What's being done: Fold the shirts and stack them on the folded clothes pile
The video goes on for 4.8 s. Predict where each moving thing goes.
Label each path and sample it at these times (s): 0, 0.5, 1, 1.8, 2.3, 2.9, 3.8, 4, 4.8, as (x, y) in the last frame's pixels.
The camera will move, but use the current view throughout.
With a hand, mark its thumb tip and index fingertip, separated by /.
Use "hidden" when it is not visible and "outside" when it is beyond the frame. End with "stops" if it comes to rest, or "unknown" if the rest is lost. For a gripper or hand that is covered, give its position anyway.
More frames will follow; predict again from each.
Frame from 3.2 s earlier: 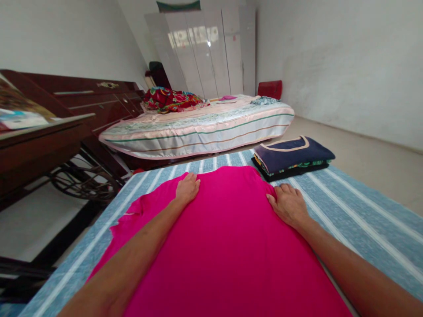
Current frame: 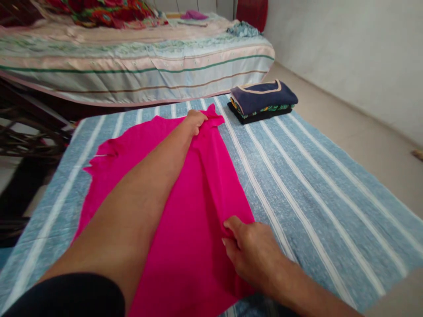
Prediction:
bright pink T-shirt: (172, 203) (170, 207) (169, 205) (166, 209) (159, 209) (162, 207) (161, 217) (162, 186) (162, 186)
left hand: (208, 115)/(207, 118) (195, 121)/(194, 123) (195, 122)/(193, 123) (189, 150)/(185, 150) (223, 300)/(209, 311) (219, 309)/(211, 290) (197, 297)/(191, 297) (200, 262)/(202, 259) (218, 207)/(219, 183)
right hand: (228, 240)/(226, 233) (213, 256)/(207, 244) (204, 269)/(198, 242) outside/(220, 313) (266, 273)/(259, 264) (266, 282)/(252, 270) (249, 292)/(241, 285) (221, 267)/(215, 239) (204, 204)/(202, 183)

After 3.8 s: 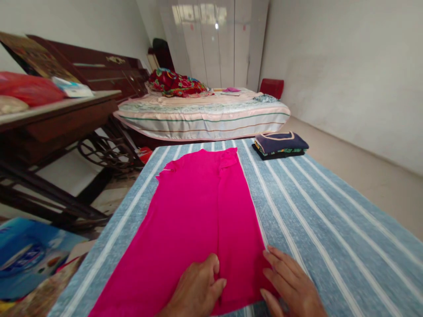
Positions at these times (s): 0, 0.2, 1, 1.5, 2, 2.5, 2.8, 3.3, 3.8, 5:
bright pink T-shirt: (192, 225) (196, 199) (196, 199) (196, 199) (196, 193) (198, 198) (198, 200) (195, 194) (194, 193) (191, 191)
left hand: (222, 282)/(218, 280) (228, 251)/(229, 252) (241, 219)/(244, 200) (220, 171)/(217, 165) (212, 163)/(214, 166) (221, 169)/(216, 169) (216, 166)/(215, 168) (226, 166)/(229, 161) (211, 161)/(210, 159) (233, 146)/(231, 145)
right hand: (267, 285)/(260, 274) (243, 262)/(241, 234) (233, 211)/(233, 194) (222, 174)/(229, 167) unknown

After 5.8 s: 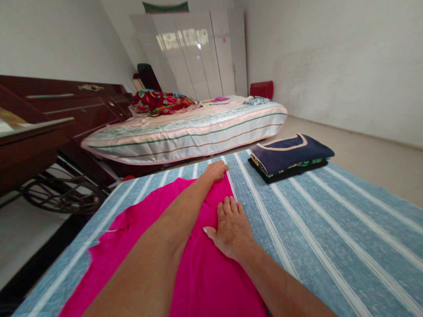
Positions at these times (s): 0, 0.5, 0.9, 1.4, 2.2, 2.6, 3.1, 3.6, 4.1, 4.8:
bright pink T-shirt: (171, 248) (171, 249) (170, 248) (172, 251) (174, 260) (178, 267) (181, 265) (179, 264) (179, 264) (179, 269)
left hand: (221, 173)/(228, 173) (219, 168)/(221, 167) (221, 169)/(222, 168) (220, 177)/(222, 180) (198, 192)/(196, 195) (187, 197)/(187, 197) (189, 200)/(190, 193) (186, 200)/(188, 197) (175, 207)/(177, 203) (171, 205)/(171, 207)

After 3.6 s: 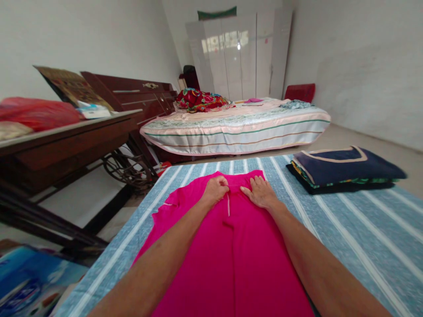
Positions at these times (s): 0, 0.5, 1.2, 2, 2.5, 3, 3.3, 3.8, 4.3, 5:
bright pink T-shirt: (217, 243) (216, 243) (216, 247) (216, 249) stops
left hand: (226, 189)/(228, 187) (216, 193)/(218, 190) (213, 190)/(213, 192) (236, 221)/(232, 226) (238, 232)/(237, 233) (234, 215)/(231, 210) (235, 215)/(232, 207) (239, 226)/(233, 207) (236, 233)/(243, 223) (238, 246)/(245, 238)

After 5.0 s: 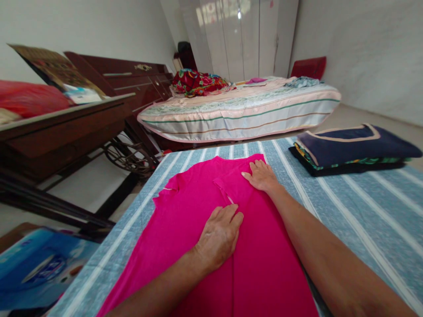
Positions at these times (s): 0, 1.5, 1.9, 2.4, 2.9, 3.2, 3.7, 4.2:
left hand: (236, 226)/(243, 219) (248, 191)/(237, 178) (254, 189)/(243, 174) (257, 192)/(241, 173) unknown

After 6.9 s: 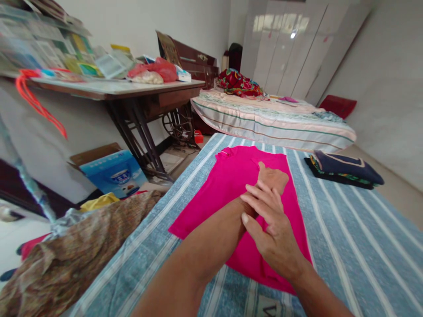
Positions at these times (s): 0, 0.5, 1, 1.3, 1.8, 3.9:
right hand: (247, 216)/(239, 199) (233, 252)/(228, 233) (222, 268)/(206, 261) (216, 270)/(207, 269) (209, 267)/(204, 244) unknown

